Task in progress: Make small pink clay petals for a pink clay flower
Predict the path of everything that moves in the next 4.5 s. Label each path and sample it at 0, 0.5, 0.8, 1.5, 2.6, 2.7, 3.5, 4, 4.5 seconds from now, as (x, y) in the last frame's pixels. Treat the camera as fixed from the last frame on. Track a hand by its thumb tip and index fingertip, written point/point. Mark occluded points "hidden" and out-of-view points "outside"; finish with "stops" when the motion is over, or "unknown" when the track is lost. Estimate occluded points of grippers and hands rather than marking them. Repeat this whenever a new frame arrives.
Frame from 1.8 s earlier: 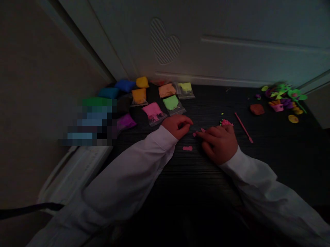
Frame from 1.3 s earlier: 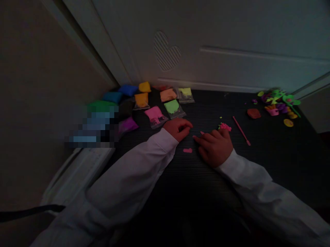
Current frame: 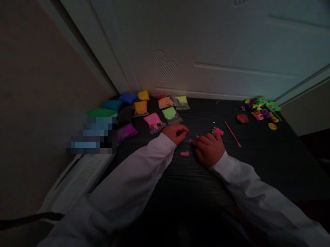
left hand: (186, 134)/(189, 133) (186, 133)/(189, 132) (186, 133)/(188, 132) (186, 134)/(187, 132) (191, 141)/(191, 140) stops
right hand: (197, 148)/(191, 142) (196, 150)/(191, 141) (196, 150)/(190, 140) (196, 149)/(191, 140) (204, 141)/(199, 132) stops

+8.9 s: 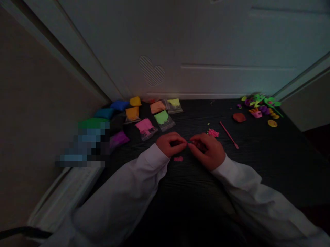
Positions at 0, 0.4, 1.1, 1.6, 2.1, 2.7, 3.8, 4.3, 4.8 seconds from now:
small pink clay petal: (188, 144) (188, 144) (188, 143) (188, 144) (189, 143) (188, 143) (184, 158) stops
left hand: (186, 146)/(186, 144) (187, 147)/(187, 144) (188, 148)/(188, 144) (187, 147)/(188, 145) (188, 147)/(188, 144) (188, 146)/(188, 146) (179, 151)/(183, 151) stops
right hand: (191, 147)/(190, 142) (192, 146)/(191, 145) (191, 144)/(190, 144) (190, 146)/(190, 144) (191, 144)/(191, 144) (192, 144)/(192, 144) (188, 159)/(188, 158) stops

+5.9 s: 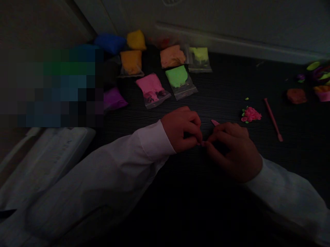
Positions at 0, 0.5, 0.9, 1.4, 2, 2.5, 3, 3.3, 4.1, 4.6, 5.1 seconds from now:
right hand: (209, 146)/(209, 144) (209, 145)/(208, 143) (211, 145)/(210, 142) (216, 146)/(210, 140) (210, 147)/(205, 143) (210, 148)/(206, 143) (214, 151)/(209, 147) stops

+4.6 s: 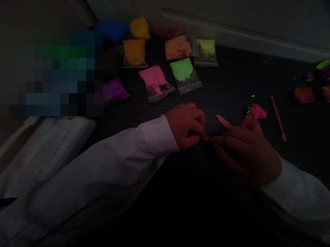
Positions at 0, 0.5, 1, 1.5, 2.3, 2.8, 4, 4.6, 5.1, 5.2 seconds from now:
left hand: (200, 136)/(205, 140) (200, 135)/(203, 140) (198, 123)/(202, 128) (199, 124)/(202, 128) (194, 112)/(196, 114) (193, 112)/(195, 113) (193, 112)/(196, 114) (193, 135)/(199, 129) (196, 155)/(206, 142) (196, 154)/(206, 141)
right hand: (219, 149)/(208, 140) (217, 150)/(205, 139) (221, 150)/(210, 139) (220, 150)/(210, 140) (208, 153)/(196, 137) (204, 156)/(193, 138) (205, 154)/(194, 139) (226, 154)/(218, 139) (214, 161)/(209, 143) (215, 160)/(209, 143)

